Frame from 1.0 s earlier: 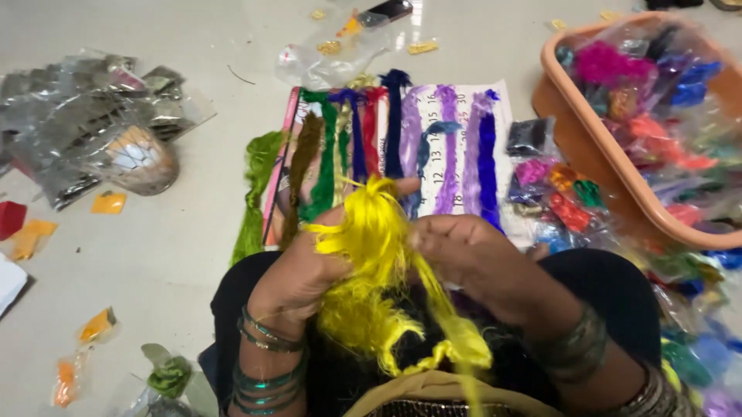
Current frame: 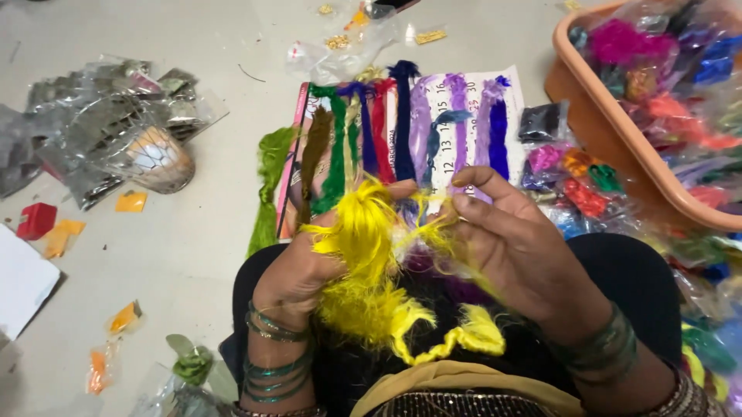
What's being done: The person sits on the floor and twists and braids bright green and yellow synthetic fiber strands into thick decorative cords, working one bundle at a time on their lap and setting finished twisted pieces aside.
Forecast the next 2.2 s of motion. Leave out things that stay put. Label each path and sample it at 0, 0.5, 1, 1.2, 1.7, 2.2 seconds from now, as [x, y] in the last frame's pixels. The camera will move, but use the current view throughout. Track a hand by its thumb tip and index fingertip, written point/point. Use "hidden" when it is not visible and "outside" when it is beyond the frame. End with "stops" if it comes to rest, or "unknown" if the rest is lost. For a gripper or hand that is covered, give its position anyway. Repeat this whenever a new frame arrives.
yellow fiber bundle: [363, 249] [365, 222] [350, 206] [345, 208] [361, 213] [369, 216]
left hand: [361, 265]/[398, 189] [365, 224]/[404, 155] [347, 207]/[369, 145] [339, 202]/[353, 130] [361, 211]/[387, 156] [368, 219]/[394, 170]
right hand: [459, 209]/[444, 189] [462, 176]/[455, 173] [488, 98]/[454, 124] [520, 113]/[514, 112] [408, 173]/[400, 187] [441, 141]/[436, 143]

